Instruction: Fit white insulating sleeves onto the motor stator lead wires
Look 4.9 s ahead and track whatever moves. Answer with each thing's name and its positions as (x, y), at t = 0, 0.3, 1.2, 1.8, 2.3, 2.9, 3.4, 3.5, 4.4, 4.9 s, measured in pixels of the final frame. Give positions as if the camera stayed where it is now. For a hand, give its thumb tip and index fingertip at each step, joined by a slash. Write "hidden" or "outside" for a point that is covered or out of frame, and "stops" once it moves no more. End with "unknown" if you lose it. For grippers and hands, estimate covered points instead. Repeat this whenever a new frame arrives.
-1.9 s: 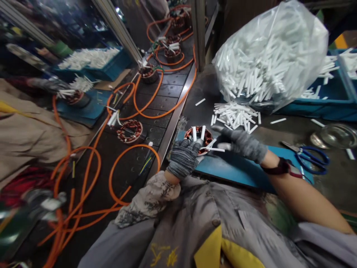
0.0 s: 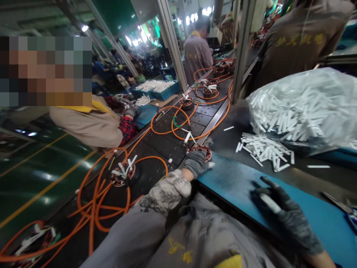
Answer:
copper-wound stator with orange cable: (199, 154) (226, 166) (231, 172) stops
left hand: (212, 165)/(207, 155) (190, 139)/(195, 135) (222, 162)/(226, 155) (208, 124)/(203, 117) (238, 166)/(235, 164) (235, 165)/(234, 168) (235, 166)/(237, 169) (237, 168)/(236, 172) (241, 174)/(234, 172) (238, 174)/(235, 172)
right hand: (265, 196)/(264, 180) (320, 200)/(295, 179) (246, 172)/(238, 163) (247, 175)/(245, 170) (252, 174)/(250, 171) (248, 172)/(244, 176) (245, 172)/(235, 164) (241, 171)/(234, 168) (242, 171)/(239, 163) (244, 184)/(245, 176)

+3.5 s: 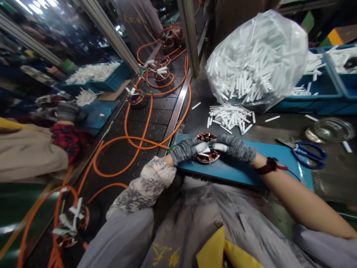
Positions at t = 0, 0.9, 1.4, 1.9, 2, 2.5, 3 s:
left hand: (208, 144)/(209, 147) (213, 148)/(208, 148) (211, 149)/(208, 148) (209, 139)/(205, 140) (208, 137)/(205, 139) (211, 151)/(214, 144) (208, 149)/(212, 141)
right hand: (212, 146)/(207, 144) (214, 145)/(210, 138) (217, 157)/(217, 149) (216, 154)/(217, 157) (216, 155)/(216, 159) (218, 148)/(220, 156) (222, 154)/(214, 146)

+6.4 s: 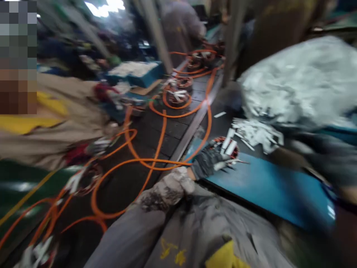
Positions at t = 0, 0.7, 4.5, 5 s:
copper-wound stator with orange cable: hidden (231, 150) (116, 161) (116, 161)
copper-wound stator with orange cable: (177, 97) (177, 97) (168, 114) (172, 127)

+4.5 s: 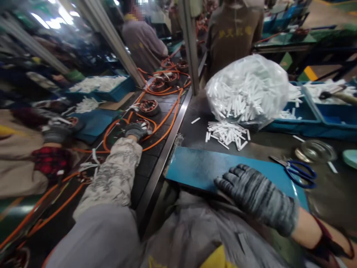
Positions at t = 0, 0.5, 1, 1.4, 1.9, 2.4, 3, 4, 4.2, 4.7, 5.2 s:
copper-wound stator with orange cable: (142, 128) (142, 140) (209, 169) (206, 172) (206, 172) (213, 171) (211, 173) (211, 169) (213, 169) (214, 169) (209, 170)
left hand: (156, 125)/(146, 128) (152, 131)/(149, 133) (217, 187)/(219, 169) (192, 169)/(194, 156) (194, 165)/(195, 157) (191, 150)/(188, 150) (215, 161)/(212, 155) (204, 161)/(203, 160) (210, 164)/(203, 164) (215, 157)/(217, 145) (214, 171)/(216, 163)
right hand: (220, 192)/(218, 191) (228, 190)/(226, 190) (231, 183)/(226, 177) (222, 174)/(211, 171) (221, 165)/(212, 161) (218, 156)/(214, 165) (221, 158)/(216, 162) (213, 164)/(208, 165) (211, 164)/(209, 165) (224, 184)/(215, 173) (219, 177)/(213, 169)

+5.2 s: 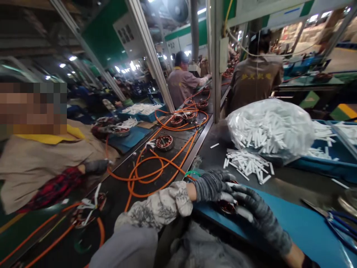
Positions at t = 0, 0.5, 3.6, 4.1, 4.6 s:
copper-wound stator with orange cable: (229, 197) (230, 199) (220, 184) (220, 185) (220, 182)
left hand: (233, 201)/(235, 193) (237, 204)/(239, 191) (252, 209)/(250, 203) (248, 210)/(248, 206) (238, 195)/(241, 195)

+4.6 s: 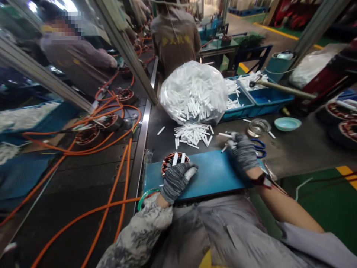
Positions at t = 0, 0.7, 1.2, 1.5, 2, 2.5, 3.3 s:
single white insulating sleeve: hidden hidden (211, 150) (200, 163) (193, 166) (182, 179) (184, 178)
left hand: (194, 168)/(196, 166) (176, 180)/(171, 162) (179, 179)/(182, 171) (179, 178)/(183, 172) (185, 179)/(183, 171) stops
right hand: (229, 138)/(229, 133) (223, 150)/(220, 147) (212, 152)/(211, 149) (197, 164)/(196, 161) (197, 168)/(191, 166) (185, 179)/(192, 177) (187, 173)/(192, 181)

